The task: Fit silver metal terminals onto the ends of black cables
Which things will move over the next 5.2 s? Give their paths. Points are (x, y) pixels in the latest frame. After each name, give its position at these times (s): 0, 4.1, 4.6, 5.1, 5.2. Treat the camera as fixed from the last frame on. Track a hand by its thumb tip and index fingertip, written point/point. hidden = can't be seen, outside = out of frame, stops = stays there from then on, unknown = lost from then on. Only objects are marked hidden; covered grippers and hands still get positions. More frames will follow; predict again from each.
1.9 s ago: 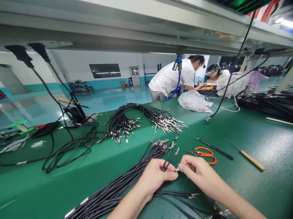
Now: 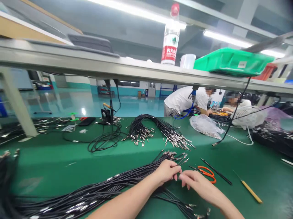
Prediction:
small bunch of black cables: (175, 170) (144, 202) (149, 203) outside outside
left hand: (181, 168)/(181, 176) (131, 183)/(136, 182) (115, 186)/(120, 189) (160, 202)/(164, 205) (172, 209)/(176, 209)
right hand: (180, 178)/(180, 184) (193, 176)/(193, 176) (172, 210)/outside (271, 155)/(286, 172) (272, 145)/(279, 164)

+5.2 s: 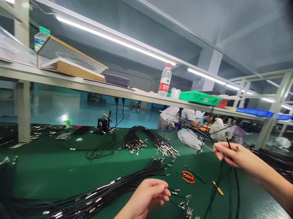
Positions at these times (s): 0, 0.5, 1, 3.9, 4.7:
small bunch of black cables: (227, 155) (210, 146) (186, 162) (154, 127) (149, 129)
left hand: (165, 184)/(167, 187) (164, 167)/(171, 164) (134, 196)/outside (110, 126)/(113, 124) (134, 139)/(132, 138)
right hand: (212, 146)/(216, 155) (209, 130)/(213, 134) (201, 150)/(204, 149) (199, 139)/(197, 136) (167, 144)/(166, 140)

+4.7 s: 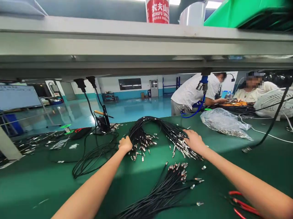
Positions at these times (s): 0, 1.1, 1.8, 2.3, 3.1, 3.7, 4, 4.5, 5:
large bundle of long black cables: (146, 204) outside outside outside hidden hidden hidden hidden hidden
left hand: (136, 137)/(133, 136) outside outside outside outside outside outside outside outside

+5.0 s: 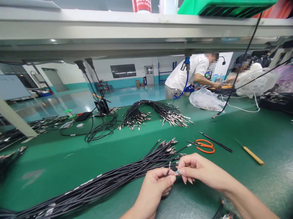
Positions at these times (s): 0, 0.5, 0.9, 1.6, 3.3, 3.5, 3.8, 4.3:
few black cables with metal tips: (167, 174) (167, 174) (177, 182) (175, 183) hidden (185, 175) (185, 161) (180, 156)
small silver terminal: (177, 173) (177, 174) (188, 185) (185, 181) hidden hidden hidden hidden
left hand: (178, 178)/(176, 179) (176, 178)/(175, 178) (186, 187)/(185, 191) (180, 181)/(180, 189) unknown
right hand: (181, 172)/(184, 178) (182, 174)/(185, 180) (179, 171)/(182, 175) (177, 169)/(186, 179) (189, 149)/(189, 150) (192, 148)/(189, 151) (193, 149)/(189, 154) (189, 152)/(196, 162)

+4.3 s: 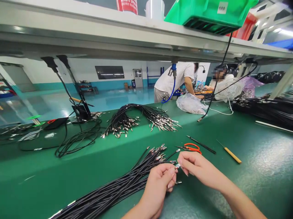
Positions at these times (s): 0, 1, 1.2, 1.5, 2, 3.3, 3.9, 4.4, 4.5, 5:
few black cables with metal tips: (170, 167) (170, 169) (170, 169) (170, 169) (171, 169) (162, 168) stops
left hand: (176, 168)/(178, 177) (175, 169)/(177, 176) (175, 169)/(177, 176) (176, 169)/(177, 173) (176, 169)/(179, 176) (178, 178)/(176, 171) (176, 175)/(175, 175) stops
right hand: (179, 161)/(187, 172) (178, 163)/(186, 173) (177, 162)/(185, 173) (177, 162)/(185, 172) (177, 162)/(185, 172) (180, 168)/(184, 174) (177, 166)/(182, 174) stops

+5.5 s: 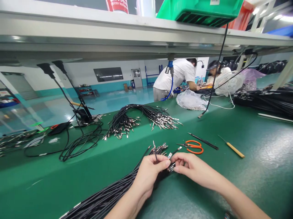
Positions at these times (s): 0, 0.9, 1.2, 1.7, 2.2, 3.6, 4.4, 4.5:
few black cables with metal tips: (160, 163) (150, 153) (157, 162) (159, 162) (159, 162) (161, 162) (155, 161) (153, 160)
small silver terminal: (170, 156) (156, 143) (163, 148) (164, 151) (164, 150) (166, 155) (161, 150) (158, 149)
small silver terminal: hidden (173, 158) (174, 159) (174, 160) (174, 161) (173, 162) (168, 153) (164, 152)
left hand: (171, 162)/(169, 162) (160, 147)/(158, 152) (173, 168)/(170, 162) (172, 165)/(171, 166) (172, 164)/(171, 167) (173, 164)/(174, 167) (170, 156)/(167, 165) (168, 155)/(163, 162)
right hand: (175, 168)/(173, 167) (174, 155)/(179, 160) (175, 156)/(181, 162) (174, 156)/(181, 164) (175, 157)/(183, 166) (173, 158)/(181, 166) (174, 161)/(173, 165) (178, 176)/(173, 172)

